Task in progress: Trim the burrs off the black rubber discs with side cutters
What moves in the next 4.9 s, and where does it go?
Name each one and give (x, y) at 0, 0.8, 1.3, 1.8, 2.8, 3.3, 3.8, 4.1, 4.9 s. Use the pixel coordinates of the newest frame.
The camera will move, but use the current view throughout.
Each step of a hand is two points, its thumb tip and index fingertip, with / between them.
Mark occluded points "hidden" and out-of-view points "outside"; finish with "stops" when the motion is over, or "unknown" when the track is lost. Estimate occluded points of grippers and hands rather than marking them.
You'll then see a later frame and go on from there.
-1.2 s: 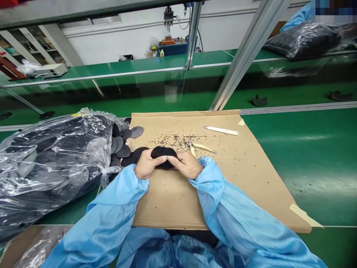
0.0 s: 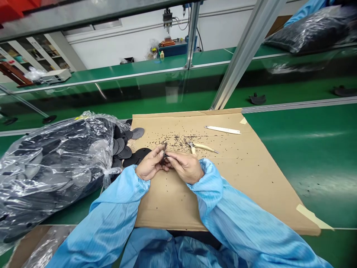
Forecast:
stack of black rubber discs: (165, 153) (155, 145) (152, 144) (155, 146) (160, 149) (156, 147) (154, 155) (155, 156) (157, 156)
cream-handled side cutters: (197, 147) (192, 145) (191, 138) (180, 149) (176, 153) (180, 149) (168, 159) stops
left hand: (165, 152)/(168, 148) (154, 143)/(155, 143) (150, 143)/(152, 144) (153, 145)/(157, 145) (157, 147)/(160, 147) (154, 144)/(151, 139) (157, 145)/(157, 145) stops
right hand: (170, 158)/(163, 154) (183, 146)/(187, 137) (190, 139)/(187, 131) (176, 148)/(175, 143) (180, 154)/(176, 152) (179, 150)/(178, 149) (171, 161)/(169, 158) (170, 163)/(169, 159) (175, 162)/(171, 161)

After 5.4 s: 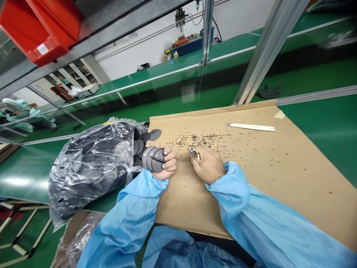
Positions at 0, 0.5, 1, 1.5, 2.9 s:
stack of black rubber discs: (154, 159) (155, 160) (161, 159) (168, 163) (177, 151)
cream-handled side cutters: (195, 154) (196, 153) (185, 161) (182, 164) (198, 153)
left hand: (159, 142)/(165, 155) (158, 141)/(166, 155) (162, 142)/(170, 155) (165, 141)/(171, 155) (173, 146)/(172, 143)
right hand: (193, 155)/(192, 155) (193, 154)/(191, 148) (188, 164)/(185, 158) (188, 166)/(185, 161) (192, 155)/(198, 150)

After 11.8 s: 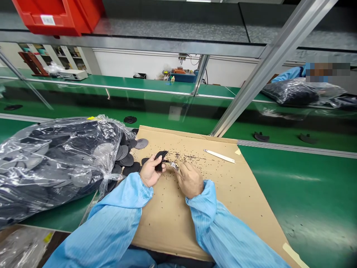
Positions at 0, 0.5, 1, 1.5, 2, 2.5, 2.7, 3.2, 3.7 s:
stack of black rubber discs: (160, 160) (158, 157) (161, 157) (162, 161) (157, 164) (157, 165) (157, 165) (151, 163) (162, 153)
cream-handled side cutters: (175, 166) (180, 166) (179, 167) (175, 173) (172, 177) (169, 177) (169, 178) (175, 172) (173, 172)
left hand: (164, 157)/(162, 155) (163, 156)/(158, 152) (161, 153)/(161, 154) (163, 155)/(163, 153) (158, 154)/(158, 153) (158, 156)/(157, 155) (159, 155)/(157, 155) (154, 154)/(155, 154) (159, 153)/(159, 150)
right hand: (176, 167)/(175, 163) (177, 166)/(177, 162) (176, 168)/(175, 164) (171, 174)/(169, 169) (169, 177)/(166, 174) (167, 180)/(164, 176) (166, 180)/(165, 180) (173, 173)/(171, 170) (170, 174)/(174, 165)

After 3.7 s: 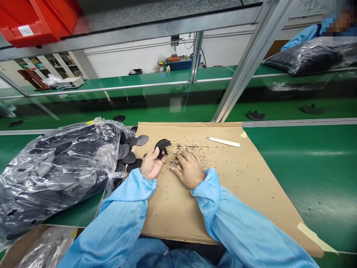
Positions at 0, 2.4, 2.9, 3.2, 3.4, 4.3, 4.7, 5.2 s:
stack of black rubber discs: (162, 147) (174, 149) (172, 153) (171, 154) (167, 154) (167, 155) (168, 154) (168, 152)
cream-handled side cutters: (176, 164) (169, 172) stops
left hand: (159, 147)/(159, 145) (169, 153)/(173, 143) (171, 154)/(172, 146) (170, 155)/(172, 146) (170, 156)/(172, 151) (166, 152)/(171, 155) (168, 153)/(172, 155) (163, 148)/(166, 148)

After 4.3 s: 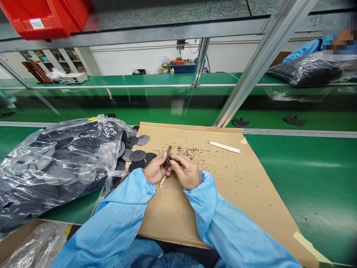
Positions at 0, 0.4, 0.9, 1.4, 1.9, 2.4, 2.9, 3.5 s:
stack of black rubber discs: (168, 156) (169, 155) (169, 153) (171, 155) (171, 154) (170, 155) (171, 155) (176, 132)
left hand: (167, 153)/(172, 157) (169, 154)/(173, 156) (165, 149)/(167, 149) (170, 153)/(170, 153) (161, 147)/(169, 150) (171, 156)/(168, 152) (169, 152)/(168, 151) (167, 149)/(164, 148)
right hand: (173, 161)/(168, 156) (174, 160)/(169, 157) (176, 155)/(173, 152) (178, 153)/(176, 152) (179, 152)/(177, 152) (177, 154)/(175, 151) (178, 153)/(176, 151) (178, 132)/(179, 130)

